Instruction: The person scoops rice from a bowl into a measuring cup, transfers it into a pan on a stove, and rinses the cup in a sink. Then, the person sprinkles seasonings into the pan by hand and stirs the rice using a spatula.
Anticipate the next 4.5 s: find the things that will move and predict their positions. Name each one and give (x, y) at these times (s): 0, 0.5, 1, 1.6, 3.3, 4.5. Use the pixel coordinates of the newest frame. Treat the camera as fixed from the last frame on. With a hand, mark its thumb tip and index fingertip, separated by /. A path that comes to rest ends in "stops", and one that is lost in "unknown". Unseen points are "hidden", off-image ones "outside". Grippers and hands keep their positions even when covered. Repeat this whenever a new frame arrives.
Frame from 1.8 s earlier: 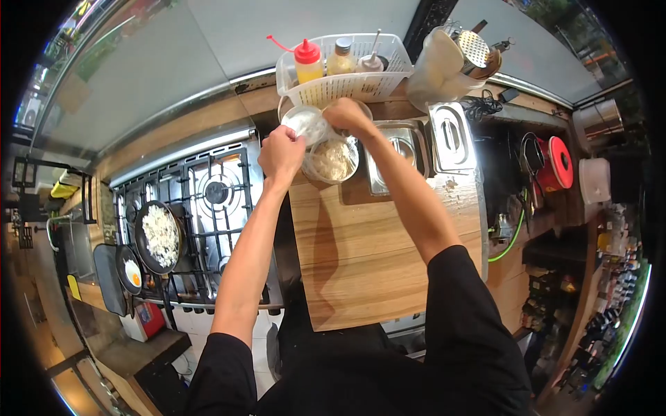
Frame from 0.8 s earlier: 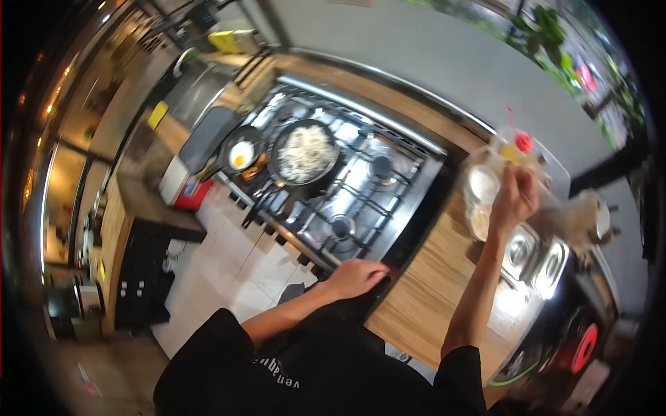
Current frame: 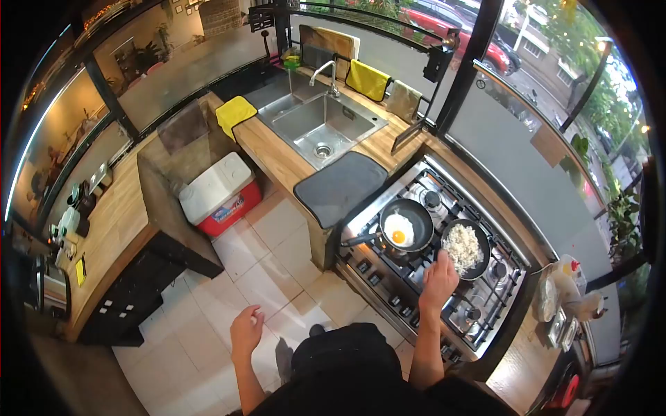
left hand: (265, 317)/(262, 311) (215, 320)/(210, 319) unknown
right hand: (445, 253)/(440, 270) (327, 101)/(330, 101) unknown

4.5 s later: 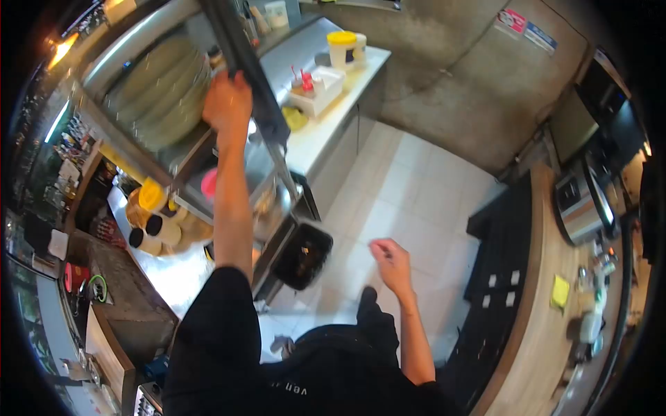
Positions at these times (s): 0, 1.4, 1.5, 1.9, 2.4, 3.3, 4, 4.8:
dark blue towel: (253, 78) hidden hidden hidden hidden (237, 51) (260, 48) hidden
left hand: (243, 72)/(226, 81) (224, 20)/(223, 21) (222, 31)/(223, 32) (237, 48)/(236, 46) (222, 27)/(221, 26) (225, 45)/(231, 34) (320, 36)/(297, 41) (446, 392)/(449, 389)
right hand: (374, 248)/(374, 245) (302, 28)/(300, 27) (302, 30)/(300, 30) (300, 32)/(299, 32) (304, 33)/(306, 33) (292, 28)/(292, 27) (296, 77)/(281, 94) (316, 311)/(314, 305)

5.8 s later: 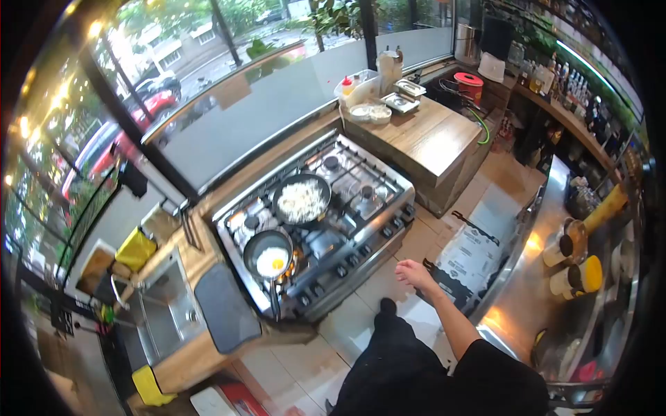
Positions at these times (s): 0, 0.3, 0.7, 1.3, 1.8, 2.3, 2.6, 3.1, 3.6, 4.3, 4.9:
white plastic rice paddle: hidden hidden hidden hidden hidden (461, 74) (441, 97) (444, 115) (473, 90) (471, 95) (413, 112)
beige plastic rice paddle: hidden hidden hidden hidden (401, 54) (460, 75) (439, 100) (441, 109) (408, 53) hidden hidden
left hand: (304, 395)/(301, 396) (366, 287)/(359, 293) (426, 100)/(422, 98) (400, 66)/(392, 66) (401, 49)/(398, 52) (455, 69)/(453, 72) (443, 95)/(436, 97) (447, 107)/(446, 109) (411, 51)/(409, 53) (417, 59)/(413, 49) (371, 200)/(360, 208)
right hand: (397, 268)/(395, 266) (410, 218)/(409, 215) (494, 205)/(492, 208) (504, 249)/(502, 253) (524, 175)/(523, 175) (468, 87)/(462, 83) (450, 111)/(446, 112) (453, 114)/(448, 114) (471, 92)/(470, 91) (473, 95)/(470, 98) (428, 115)/(421, 117)

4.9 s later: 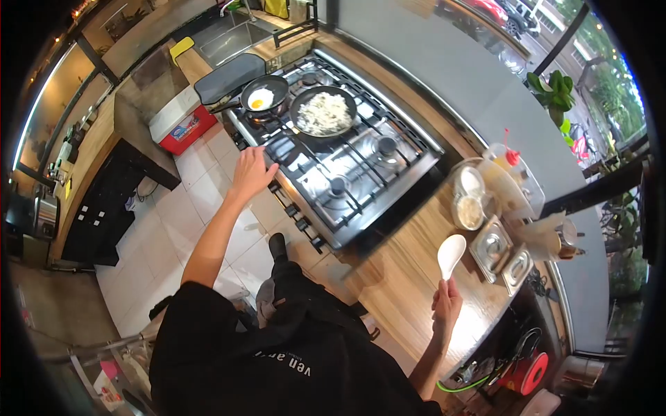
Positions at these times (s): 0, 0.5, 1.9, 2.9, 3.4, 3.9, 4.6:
large black frying pan of rice: (323, 113) (309, 120) stops
white plastic rice paddle: (451, 255) (360, 205) (292, 111) (289, 109) (299, 98) (296, 115) (286, 115)
left hand: (274, 163)/(262, 149) (270, 150)/(267, 163) (260, 147)/(253, 159) stops
right hand: (442, 281)/(444, 271) (341, 233)/(354, 225) (292, 121)/(294, 126) (294, 117)/(298, 122) (302, 104)/(304, 111) (296, 125)/(299, 130) (287, 124)/(290, 130)

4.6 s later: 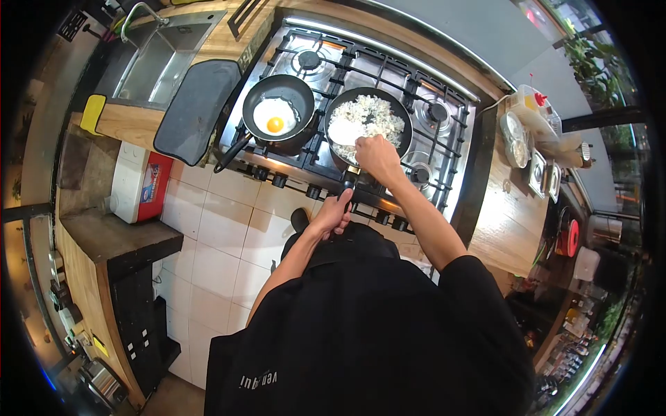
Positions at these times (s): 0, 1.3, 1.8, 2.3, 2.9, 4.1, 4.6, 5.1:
large black frying pan of rice: (367, 127) (373, 115) (370, 121) (389, 97) (401, 88) (363, 128) stops
white plastic rice paddle: (347, 133) (383, 133) (385, 123) (392, 129) (418, 95) (409, 127) (386, 123) (395, 142)
left hand: (351, 188)/(347, 209) (356, 173)/(354, 192) (356, 183)/(356, 200) (366, 160)/(367, 179) (371, 171)/(371, 193) (344, 205)/(344, 221) (359, 196)/(361, 212) (356, 196)/(357, 211)
right hand: (361, 146)/(363, 150) (398, 148)/(397, 150) (407, 140)/(407, 135) (418, 138)/(419, 139) (445, 118)/(445, 123) (424, 162)/(426, 157) (388, 143)/(390, 140) (394, 161)/(397, 159)

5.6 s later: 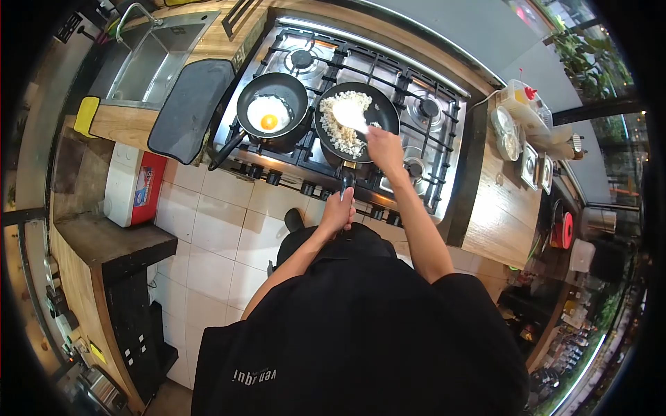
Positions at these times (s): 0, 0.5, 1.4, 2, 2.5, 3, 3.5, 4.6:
white plastic rice paddle: (351, 115) (341, 112) (357, 117) (359, 138) (348, 122) (383, 117) (376, 107) (376, 123)
left hand: (351, 188)/(352, 203) (346, 185)/(345, 203) (345, 185)/(345, 204) (343, 182)/(343, 202) (342, 182)/(341, 202) (342, 184)/(344, 195) (340, 182)/(340, 197) (335, 180)/(339, 194)
right hand: (371, 135)/(369, 133) (361, 120)/(364, 125) (377, 129)/(377, 134) (382, 147)/(382, 149) (369, 125)/(369, 127) (405, 128)/(403, 132) (398, 120)/(398, 120) (398, 128)/(401, 127)

